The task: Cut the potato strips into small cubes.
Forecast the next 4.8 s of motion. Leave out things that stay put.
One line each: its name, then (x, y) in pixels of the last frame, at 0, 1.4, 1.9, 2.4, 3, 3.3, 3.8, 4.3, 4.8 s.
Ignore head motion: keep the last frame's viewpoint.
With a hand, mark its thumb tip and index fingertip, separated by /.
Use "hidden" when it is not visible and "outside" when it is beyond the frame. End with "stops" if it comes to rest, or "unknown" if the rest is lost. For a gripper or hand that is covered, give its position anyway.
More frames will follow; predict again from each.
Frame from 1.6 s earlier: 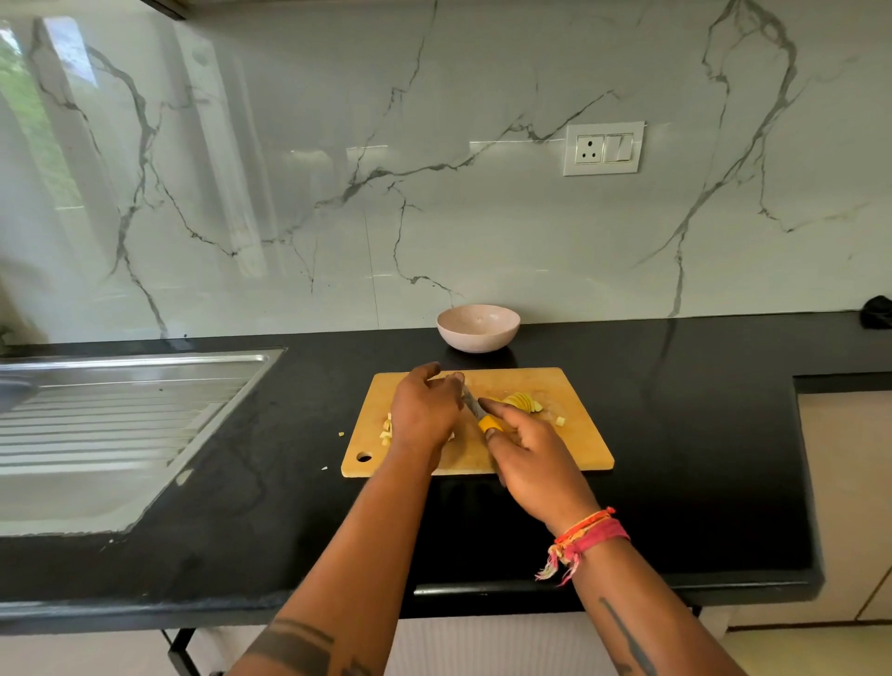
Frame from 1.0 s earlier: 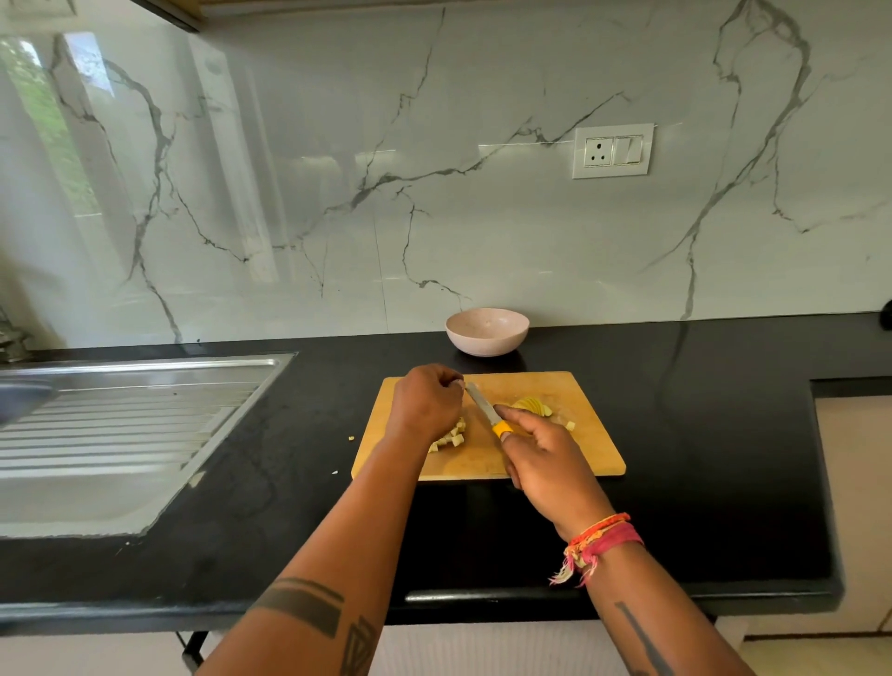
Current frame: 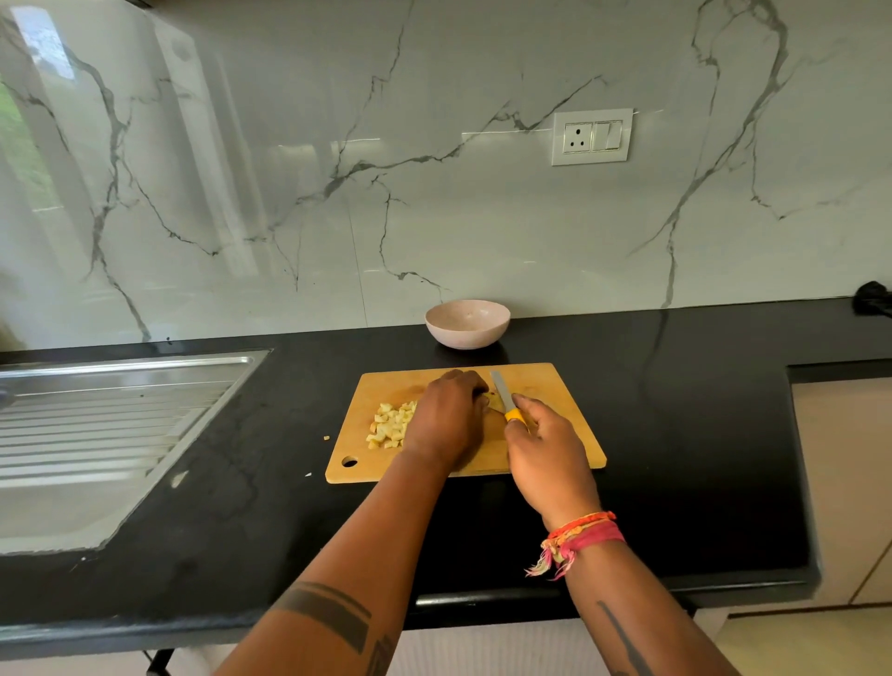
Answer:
yellow-handled knife: (510, 407) (486, 439) (494, 451) (513, 435) (513, 446) (503, 448) (493, 443) (494, 448) (493, 456)
small bunch of potato slices: (489, 399) (477, 427) (476, 429) (477, 424) (484, 429) (483, 428) (484, 428) (474, 427) (476, 425)
left hand: (483, 395)/(486, 385) (473, 423)/(476, 418) (474, 423)/(475, 414) (493, 423)/(472, 412) (482, 425)/(479, 407) (481, 423)/(477, 409) (480, 419)/(474, 413) (472, 423)/(468, 406) (471, 420)/(467, 408)
right hand: (518, 413)/(517, 385) (482, 469)/(483, 429) (491, 462)/(489, 416) (511, 446)/(507, 406) (508, 458)/(510, 412) (503, 461)/(500, 416) (492, 469)/(490, 418) (495, 465)/(491, 414) (496, 469)/(488, 423)

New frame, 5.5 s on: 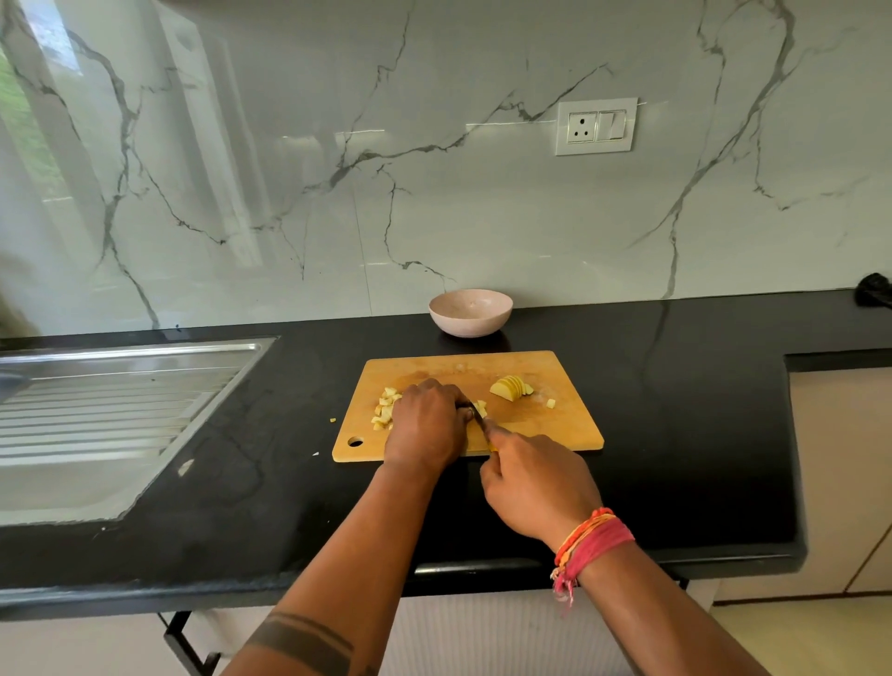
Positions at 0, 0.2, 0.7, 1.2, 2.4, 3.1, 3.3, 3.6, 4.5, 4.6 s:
yellow-handled knife: (486, 435) (491, 445) (456, 428) (522, 397) (515, 414) (495, 424) stops
small bunch of potato slices: (478, 408) (479, 410) (453, 408) hidden hidden hidden hidden hidden hidden hidden
small bunch of potato slices: hidden hidden hidden (504, 391) (482, 409) stops
left hand: (466, 405)/(463, 398) (464, 399)/(460, 393) (444, 384)/(448, 378) (494, 378)/(489, 367) (477, 405)/(484, 388) (479, 402)/(479, 394) (475, 405)/(480, 403) (474, 406)/(477, 404) stops
right hand: (487, 447)/(477, 408) (494, 457)/(486, 411) (457, 443)/(456, 412) (522, 407)/(518, 376) (515, 422)/(514, 387) (498, 438)/(492, 396) (493, 439)/(487, 400) (487, 443)/(485, 401) stops

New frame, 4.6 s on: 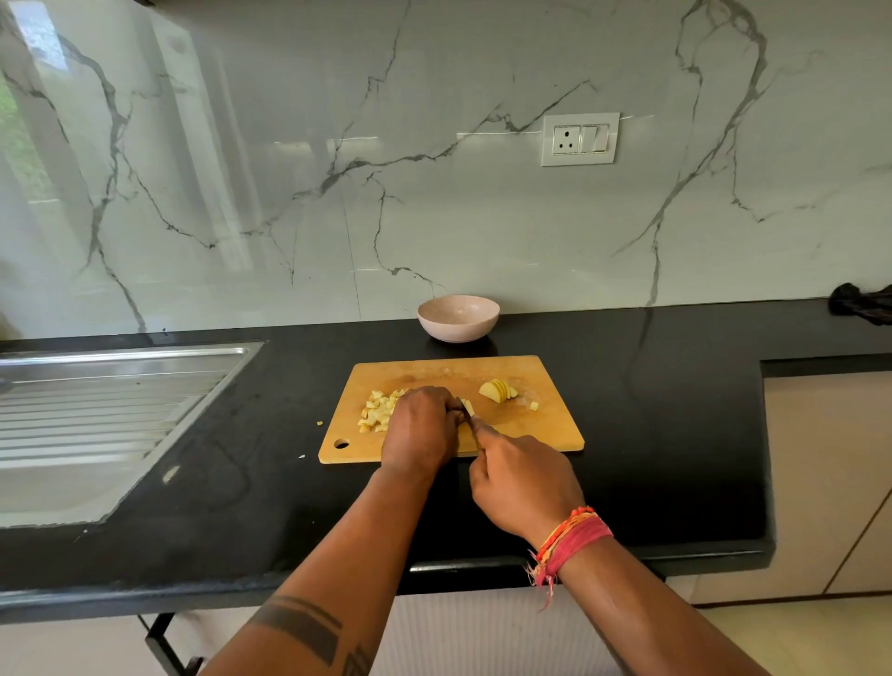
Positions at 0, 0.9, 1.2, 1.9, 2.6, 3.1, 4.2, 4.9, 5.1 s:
yellow-handled knife: (472, 425) (505, 420) (507, 419) (497, 426) (479, 427) (481, 427) (493, 424) (468, 402) (492, 388)
left hand: (456, 408)/(458, 408) (477, 396)/(459, 384) (471, 407)/(472, 386) (462, 406)/(467, 388) (461, 404)/(463, 396) (455, 404)/(455, 391) (437, 382)/(441, 374) (443, 383)/(450, 375) (469, 388)/(475, 378)
right hand: (475, 447)/(469, 405) (506, 429)/(500, 394) (506, 427)/(504, 392) (496, 439)/(495, 398) (478, 445)/(474, 407) (483, 442)/(478, 397) (491, 451)/(495, 407) (470, 414)/(471, 381) (494, 398)/(493, 369)

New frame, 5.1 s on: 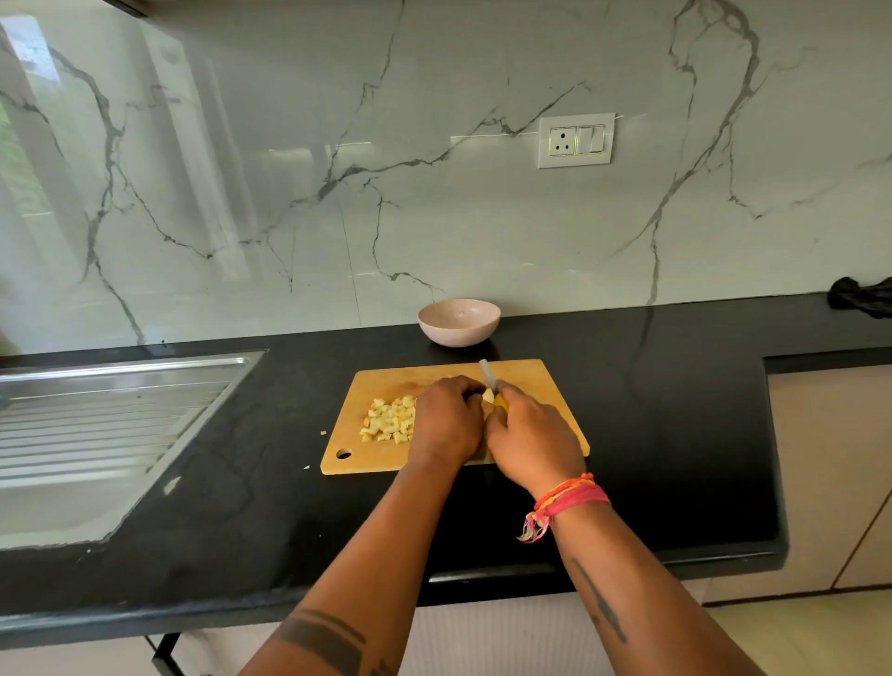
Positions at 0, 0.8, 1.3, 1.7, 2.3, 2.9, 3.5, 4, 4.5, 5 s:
yellow-handled knife: (496, 393) (517, 377) (521, 375) (525, 375) (500, 405) (483, 411) (497, 424) (488, 417) (487, 418) (511, 418)
left hand: (473, 394)/(479, 384) (504, 386)/(486, 371) (504, 387)/(497, 369) (500, 379)/(501, 367) (476, 398)/(477, 396) (471, 399)/(480, 408) (473, 393)/(476, 390) (467, 396)/(472, 398) (466, 397)/(472, 401) (484, 397)/(475, 370)
right hand: (499, 403)/(497, 374) (521, 385)/(519, 360) (526, 386)/(526, 356) (529, 382)/(531, 355) (499, 414)/(497, 383) (487, 427)/(483, 409) (499, 444)/(494, 406) (488, 431)/(483, 401) (490, 436)/(481, 414) (511, 424)/(505, 395)

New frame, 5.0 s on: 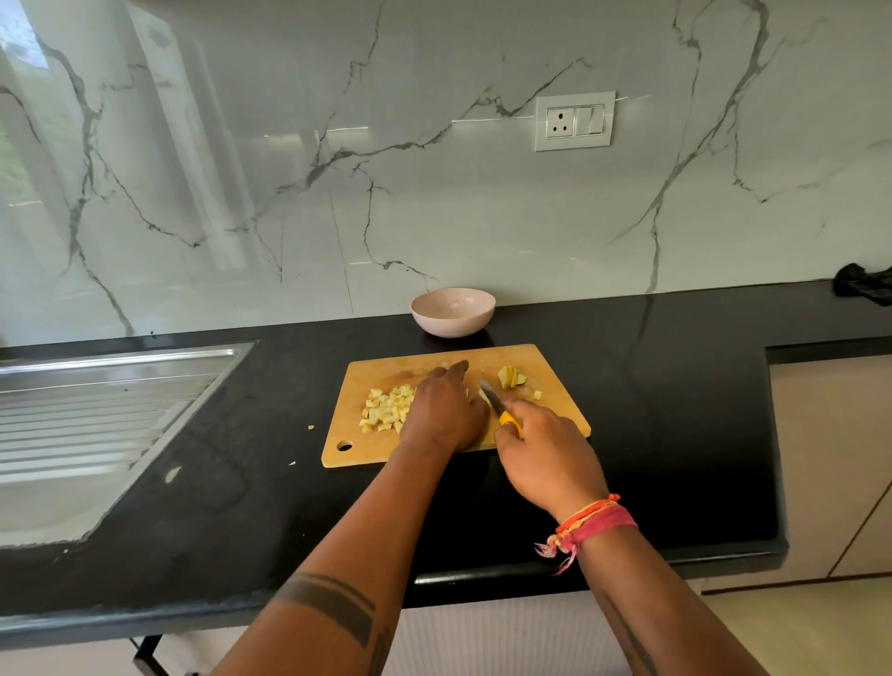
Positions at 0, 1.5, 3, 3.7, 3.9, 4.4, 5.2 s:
yellow-handled knife: (503, 413) (513, 401) (481, 400) (482, 406) (475, 403) (491, 414) (498, 412)
left hand: (476, 390)/(467, 361) (492, 399)/(480, 373) (470, 385)/(472, 379) (461, 389)/(463, 379) (461, 387)/(462, 381) (455, 386)/(456, 376) (450, 380)/(455, 374)
right hand: (503, 418)/(497, 389) (514, 405)/(509, 379) (481, 414)/(475, 403) (483, 420)/(478, 388) (475, 416)/(472, 410) (491, 429)/(484, 388) (500, 429)/(497, 389)

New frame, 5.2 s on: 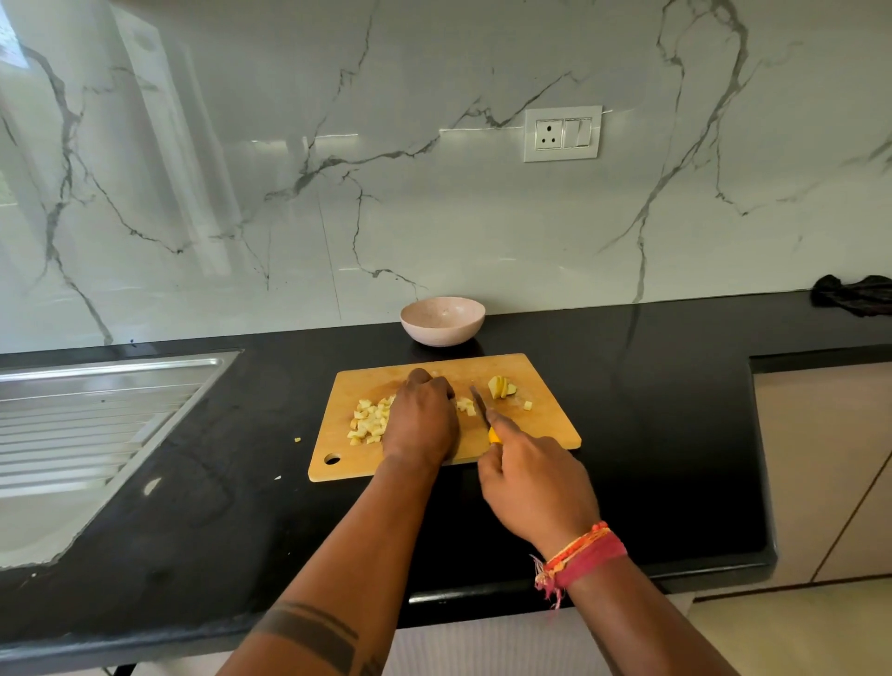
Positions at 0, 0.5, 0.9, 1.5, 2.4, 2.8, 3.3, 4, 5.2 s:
yellow-handled knife: (489, 424) (444, 406) (519, 384) (515, 389) (492, 408) (486, 417) (482, 426) (492, 442) (497, 437)
small bunch of potato slices: (498, 386) (498, 386) (500, 382) (498, 386) (474, 409) (474, 417) (472, 415) stops
left hand: (440, 391)/(445, 384) (413, 375)/(426, 361) (499, 391)/(500, 365) (486, 374)/(480, 373) (460, 399)/(461, 391) (468, 414)/(470, 400) (469, 410)/(467, 398) (469, 408)/(463, 400) (455, 404)/(455, 390)
right hand: (491, 442)/(487, 400) (447, 419)/(440, 395) (520, 391)/(516, 367) (512, 392)/(513, 369) (493, 416)/(490, 392) (486, 429)/(482, 399) (480, 442)/(477, 405) (494, 463)/(488, 420) (502, 450)/(492, 411)

